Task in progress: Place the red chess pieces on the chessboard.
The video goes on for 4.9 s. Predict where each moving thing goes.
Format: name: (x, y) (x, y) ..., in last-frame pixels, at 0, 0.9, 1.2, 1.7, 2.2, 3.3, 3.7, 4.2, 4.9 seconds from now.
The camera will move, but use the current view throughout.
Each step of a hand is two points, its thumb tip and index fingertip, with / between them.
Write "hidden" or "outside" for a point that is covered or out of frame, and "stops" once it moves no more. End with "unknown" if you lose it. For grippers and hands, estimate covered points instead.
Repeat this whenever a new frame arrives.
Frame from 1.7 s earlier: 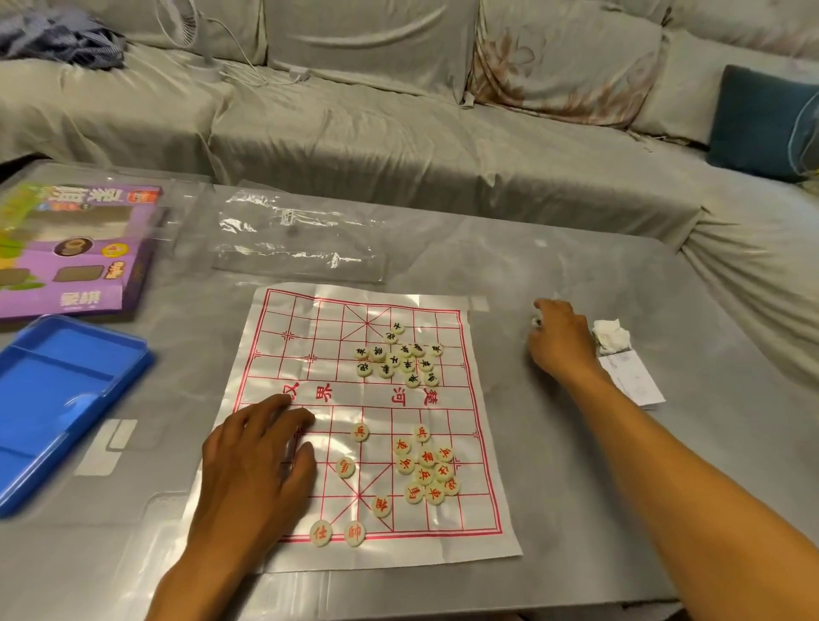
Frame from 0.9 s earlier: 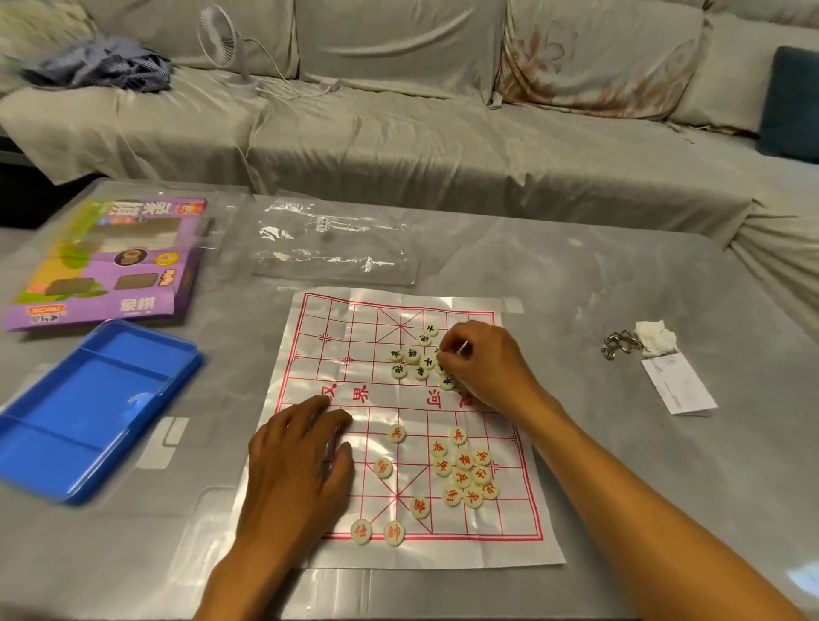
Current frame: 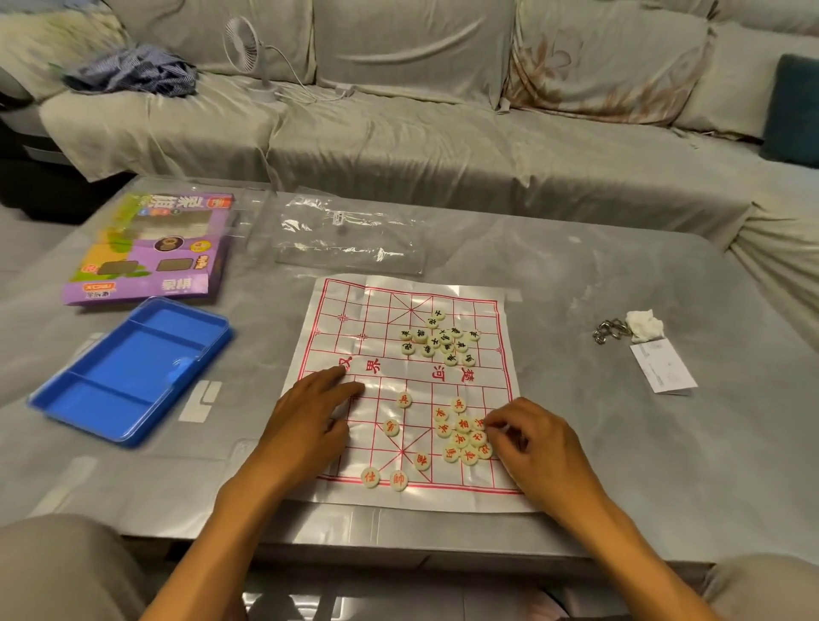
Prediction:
red elephant chess piece: (452, 453) (452, 453) (452, 453) (452, 453) (449, 468) (444, 452) (422, 434) (420, 425) (420, 425)
left hand: (353, 408)/(361, 373) (360, 408)/(364, 387) (362, 416)/(367, 399) stops
right hand: (484, 431)/(482, 422) (488, 425)/(486, 407) (469, 447)/(471, 431) (453, 427)/(464, 407) (443, 476)/(450, 455) (438, 460)/(441, 436) (428, 440)/(429, 418) (427, 468)/(423, 441) (445, 438)/(442, 415)

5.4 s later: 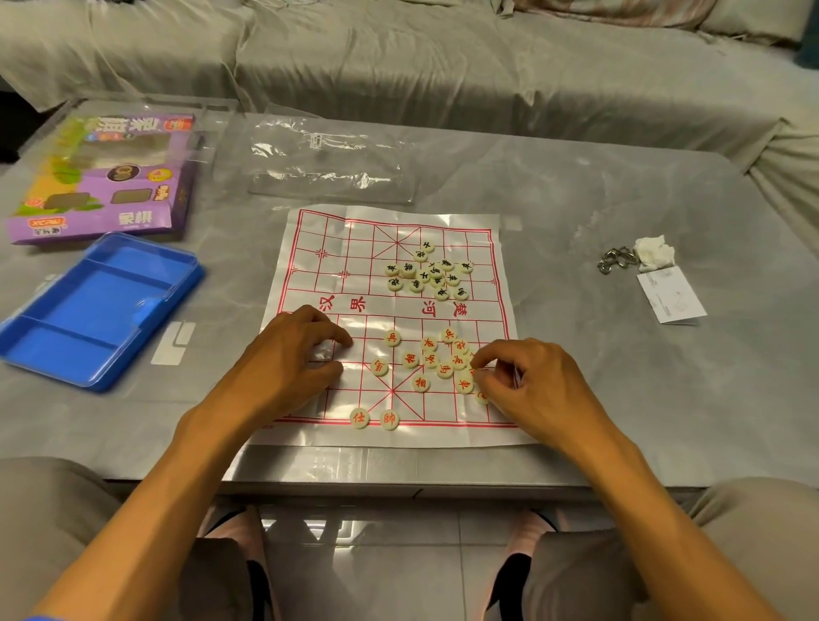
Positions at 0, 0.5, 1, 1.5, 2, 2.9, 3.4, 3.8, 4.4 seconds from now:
red advisor chess piece: hidden (472, 369) (472, 369) (465, 367) (422, 425) stops
left hand: (347, 357)/(352, 335) (346, 358)/(351, 335) (346, 357)/(351, 335) (346, 355)/(351, 336) (356, 407)/(360, 380) (366, 427)/(371, 406) (363, 427)/(368, 401) (349, 371)/(350, 356) (346, 372)/(347, 358)
right hand: (475, 369)/(473, 360) (499, 375)/(490, 369) (468, 368)/(480, 357) (449, 384)/(460, 365) (415, 430)/(418, 409) (409, 426)/(413, 396) (392, 426)/(398, 404) (486, 353)/(489, 341) (483, 349)/(478, 337)

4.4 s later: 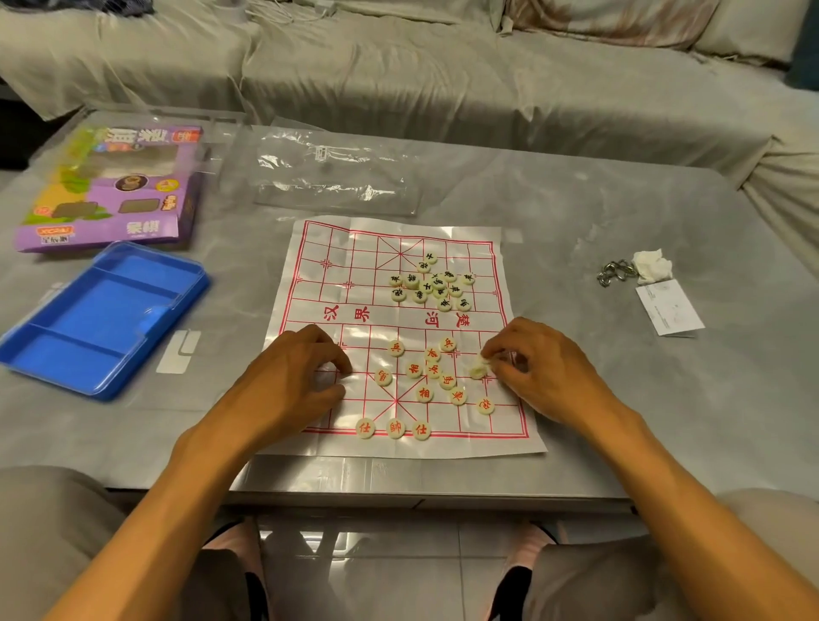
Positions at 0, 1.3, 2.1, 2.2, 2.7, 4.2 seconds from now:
right hand: (486, 360)/(482, 348) (448, 349)/(448, 329) (513, 361)/(524, 341) (508, 362)/(522, 345) (505, 355)/(495, 338) (503, 360)/(496, 333)

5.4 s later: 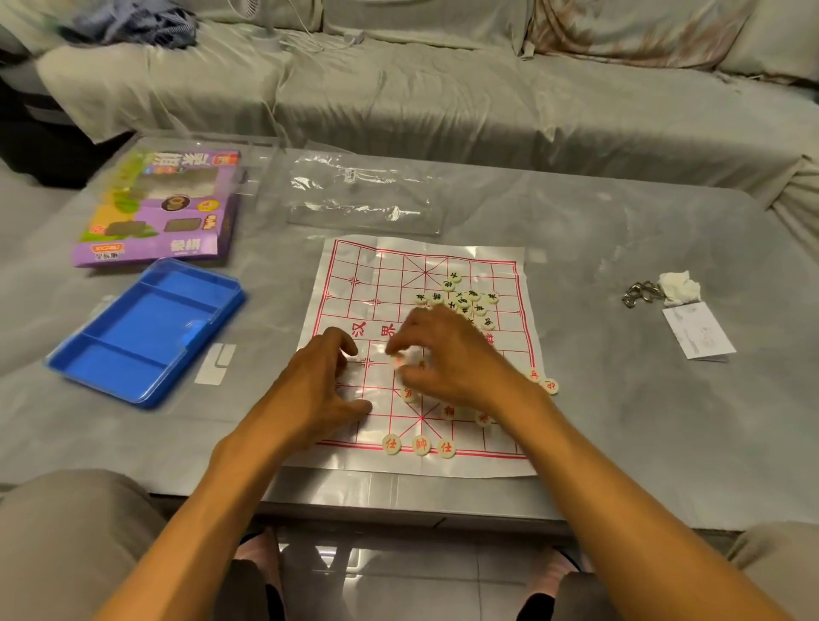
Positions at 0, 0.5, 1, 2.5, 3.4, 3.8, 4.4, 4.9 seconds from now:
red soldier chess piece: (456, 390) (456, 390) (456, 390) (459, 387) (314, 348) (306, 356) stops
red soldier chess piece: (399, 362) (366, 360) stops
left hand: (379, 401)/(359, 353) (374, 397)/(345, 350) (376, 399)/(350, 356) (337, 383)/(336, 348) (322, 387)/(305, 346) (318, 389)/(301, 348) (346, 347)/(341, 322) (360, 357)/(360, 340)
right hand: (395, 366)/(382, 347) (358, 363)/(360, 347) (513, 364)/(502, 358) (456, 387)/(455, 369) (306, 347)/(312, 330) (310, 355)/(319, 336) (517, 416)/(524, 398) (505, 417)/(510, 400)

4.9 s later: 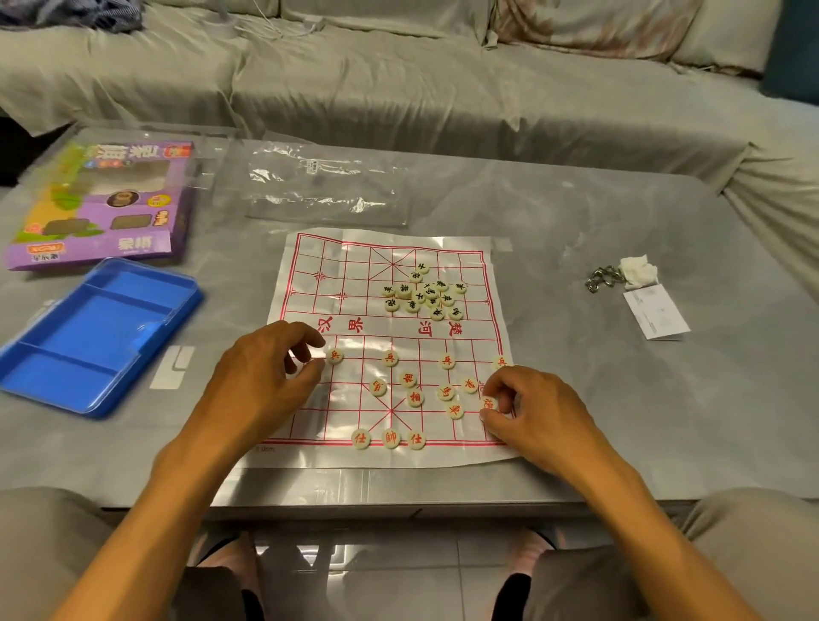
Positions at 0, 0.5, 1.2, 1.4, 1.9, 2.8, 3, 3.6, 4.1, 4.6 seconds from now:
red cannon chess piece: (489, 403) (485, 385) stops
red chariot chess piece: (470, 385) (470, 385) (480, 436) (425, 401) hidden hidden hidden hidden hidden hidden
left hand: (325, 354)/(325, 336) (328, 354)/(327, 336) (329, 353)/(327, 336) (318, 342)/(323, 336) (313, 363)/(315, 359) (313, 358)/(308, 349) (313, 355)/(309, 344) (370, 380)/(376, 359) (370, 382)/(370, 360) (354, 372)/(354, 359)
right hand: (474, 405)/(480, 389) (475, 387)/(479, 366) (471, 435)/(475, 420) (406, 403)/(412, 384) (415, 383)/(422, 365) (405, 379)/(398, 362) (399, 371)/(403, 356) (403, 399)/(398, 373) (360, 386)/(370, 377) (454, 409)/(463, 384)

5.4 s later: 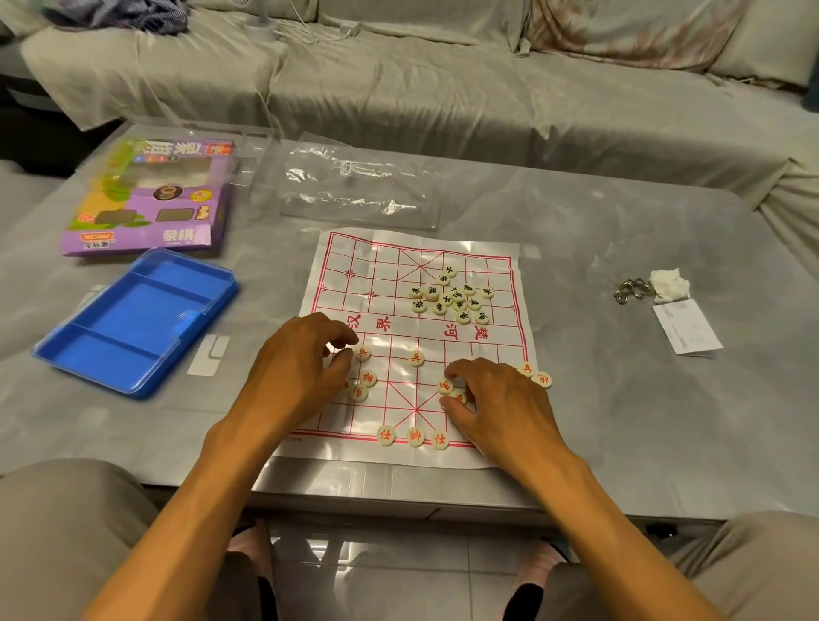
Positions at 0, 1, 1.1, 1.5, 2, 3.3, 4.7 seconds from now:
red cannon chess piece: (543, 379) (543, 379) (543, 379) (543, 379) (544, 378) (371, 365) hidden
red chariot chess piece: hidden (346, 381) (333, 394) (327, 398) (327, 398) (327, 398) hidden
left hand: (352, 344)/(355, 331) (307, 331)/(307, 318) (311, 333)/(311, 321) (327, 339)/(329, 327) (326, 335)/(333, 323) (312, 380)/(325, 359) (362, 355)/(365, 338)
right hand: (438, 388)/(444, 365) (335, 382)/(336, 363) (314, 383)/(315, 371) (479, 357)/(480, 342) (531, 383)/(538, 368) (368, 364)/(368, 351) (359, 365)/(345, 345)

